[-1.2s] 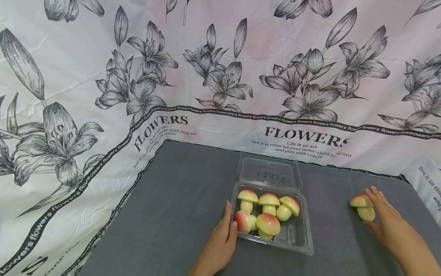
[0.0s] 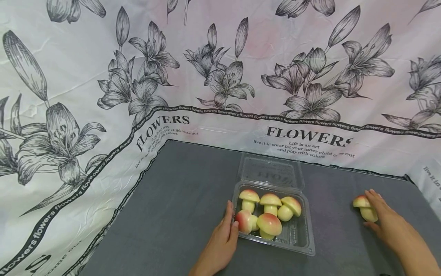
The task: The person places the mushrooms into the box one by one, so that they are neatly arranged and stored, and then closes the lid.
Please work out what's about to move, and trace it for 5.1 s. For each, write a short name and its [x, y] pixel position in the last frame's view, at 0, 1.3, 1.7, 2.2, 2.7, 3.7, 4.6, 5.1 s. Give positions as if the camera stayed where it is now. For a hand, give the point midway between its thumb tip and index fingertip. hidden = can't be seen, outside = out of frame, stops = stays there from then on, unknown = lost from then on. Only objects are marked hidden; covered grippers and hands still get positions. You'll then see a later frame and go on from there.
yellow mushroom with red-tinged cap: [366, 207] [365, 206] [362, 204] [355, 201] [347, 202] [335, 206] [324, 209] [312, 213]
right hand: [366, 203] [369, 206] [365, 204] [359, 203] [350, 203] [340, 208] [329, 212] [318, 216]

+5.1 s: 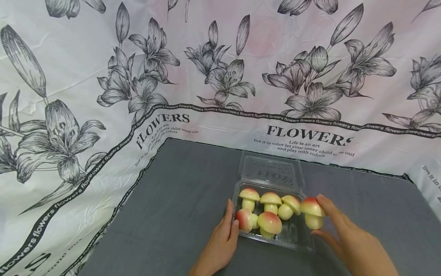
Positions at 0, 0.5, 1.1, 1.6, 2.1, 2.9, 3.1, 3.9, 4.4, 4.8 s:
yellow mushroom with red-tinged cap: [313, 212] [302, 219] [297, 223] [295, 223] [292, 227] stops
right hand: [318, 216] [308, 222] [301, 225] [301, 225] [297, 228] [318, 200] [318, 191] [312, 175] [330, 179] [318, 224]

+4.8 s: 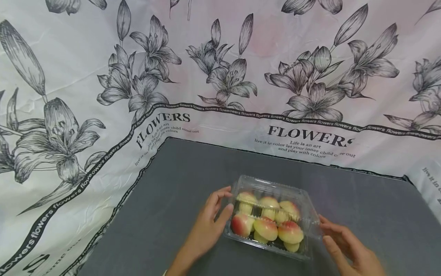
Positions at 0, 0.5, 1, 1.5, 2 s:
left hand: [236, 200] [233, 215] [232, 222] [234, 228] [233, 224]
right hand: [320, 226] [309, 240] [307, 242] [306, 248] [307, 243]

